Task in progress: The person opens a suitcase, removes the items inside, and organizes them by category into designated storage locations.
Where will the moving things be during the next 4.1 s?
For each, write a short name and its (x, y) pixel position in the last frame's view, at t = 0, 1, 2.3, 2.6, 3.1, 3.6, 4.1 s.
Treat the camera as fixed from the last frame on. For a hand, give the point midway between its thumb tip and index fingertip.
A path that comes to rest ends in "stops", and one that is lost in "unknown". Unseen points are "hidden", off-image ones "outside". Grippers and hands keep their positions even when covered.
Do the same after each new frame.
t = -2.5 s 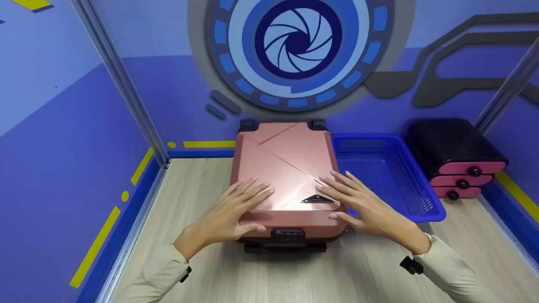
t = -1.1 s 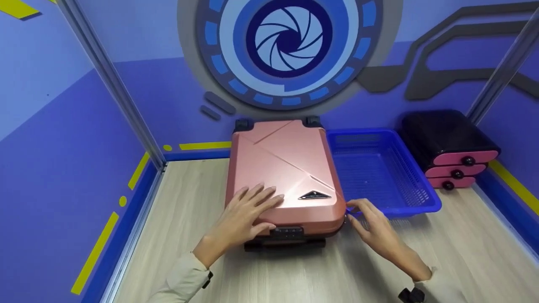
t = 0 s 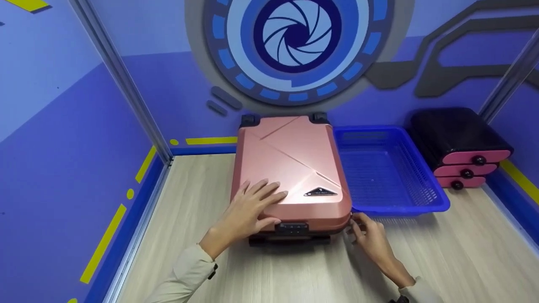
left hand: (286, 209) (289, 209) (287, 209) (287, 220) (304, 250) (312, 249) (314, 244)
right hand: (351, 224) (352, 234) (319, 253) (318, 246) (327, 210) (324, 207) (322, 209)

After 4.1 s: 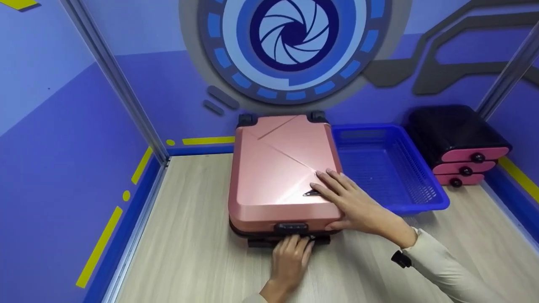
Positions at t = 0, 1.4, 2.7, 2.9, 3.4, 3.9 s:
left hand: (314, 245) (314, 242) (309, 247) (302, 249) (234, 244) (225, 229)

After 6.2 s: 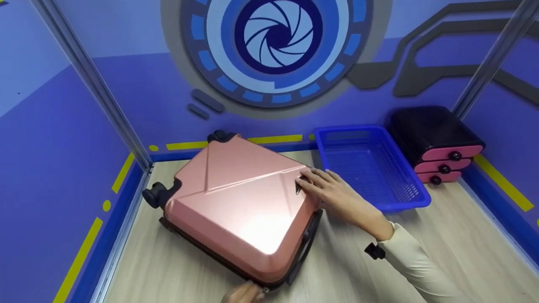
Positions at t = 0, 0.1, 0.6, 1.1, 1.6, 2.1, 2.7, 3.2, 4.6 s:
pink hard-shell suitcase: (243, 205) (243, 200) (254, 177) (254, 176) (254, 174) (252, 173) (251, 184) (252, 194) (260, 176)
right hand: (310, 196) (306, 197) (293, 198) (296, 194) (297, 197) (292, 198) (306, 191) (308, 166) (300, 191)

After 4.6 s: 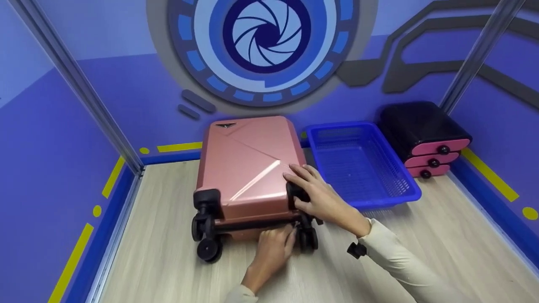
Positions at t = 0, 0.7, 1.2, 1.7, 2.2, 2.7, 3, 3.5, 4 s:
left hand: (295, 235) (206, 252) (195, 227) (200, 238) (196, 237) unknown
right hand: (292, 188) (290, 192) (289, 194) (290, 195) (289, 194) (301, 185) (319, 183) (317, 197) (315, 199)

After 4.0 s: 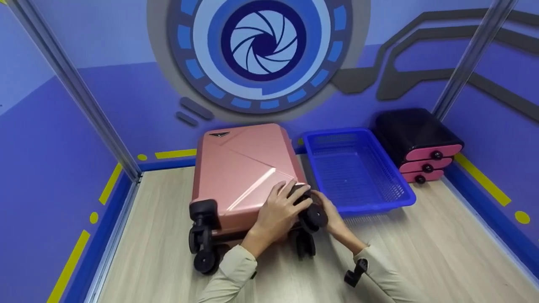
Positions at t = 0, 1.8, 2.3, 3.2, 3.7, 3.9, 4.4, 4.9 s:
pink hard-shell suitcase: (247, 180) (217, 196) stops
right hand: (312, 204) (317, 203) (319, 204) (322, 206) (316, 187) (310, 180) (294, 181) (283, 186)

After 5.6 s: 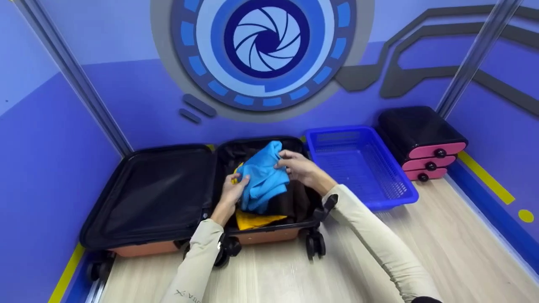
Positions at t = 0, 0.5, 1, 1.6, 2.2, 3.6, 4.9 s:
light blue folded garment: (264, 177) (278, 164) (322, 161) (354, 168) (354, 182) stops
dark brown folded garment: (288, 202) (288, 202) (288, 202) (288, 202) (288, 202) (274, 194) (275, 198)
left hand: (248, 179) (266, 169) (302, 162) (336, 173) (336, 177) (243, 188) (254, 189)
right hand: (279, 167) (302, 155) (350, 155) (378, 164) (373, 180) (297, 177) (292, 174)

